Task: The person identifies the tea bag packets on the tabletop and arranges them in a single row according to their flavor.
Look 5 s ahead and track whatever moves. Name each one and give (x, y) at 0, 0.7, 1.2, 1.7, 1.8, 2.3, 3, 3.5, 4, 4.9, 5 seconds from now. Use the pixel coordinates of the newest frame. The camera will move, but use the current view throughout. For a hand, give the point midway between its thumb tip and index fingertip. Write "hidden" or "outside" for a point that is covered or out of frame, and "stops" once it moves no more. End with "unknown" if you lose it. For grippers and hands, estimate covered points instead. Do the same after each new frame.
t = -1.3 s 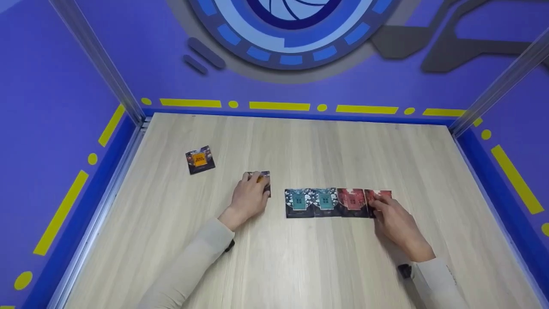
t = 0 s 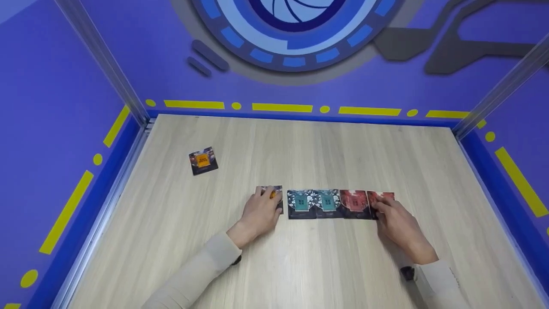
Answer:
orange and black tea bag packet: (203, 160) (203, 160) (203, 160) (203, 160) (203, 160) (203, 160) (204, 160) (206, 162) (216, 170) (232, 188) (234, 189)
left hand: (285, 203) (289, 207) (289, 207) (274, 189) (269, 183) (239, 164) (216, 160) (217, 164) (228, 173) (245, 190) (247, 192)

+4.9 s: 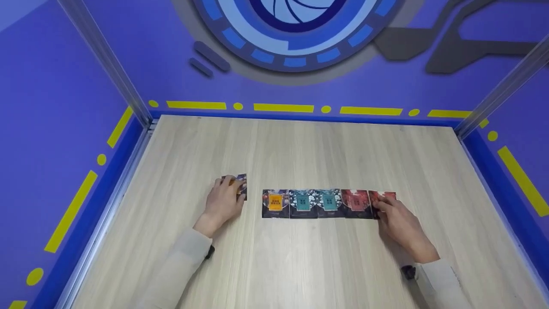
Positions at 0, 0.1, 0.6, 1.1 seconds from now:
orange and black tea bag packet: (234, 187) (235, 189) (242, 195) (246, 199)
left hand: (247, 190) (248, 192) (255, 198) (260, 203)

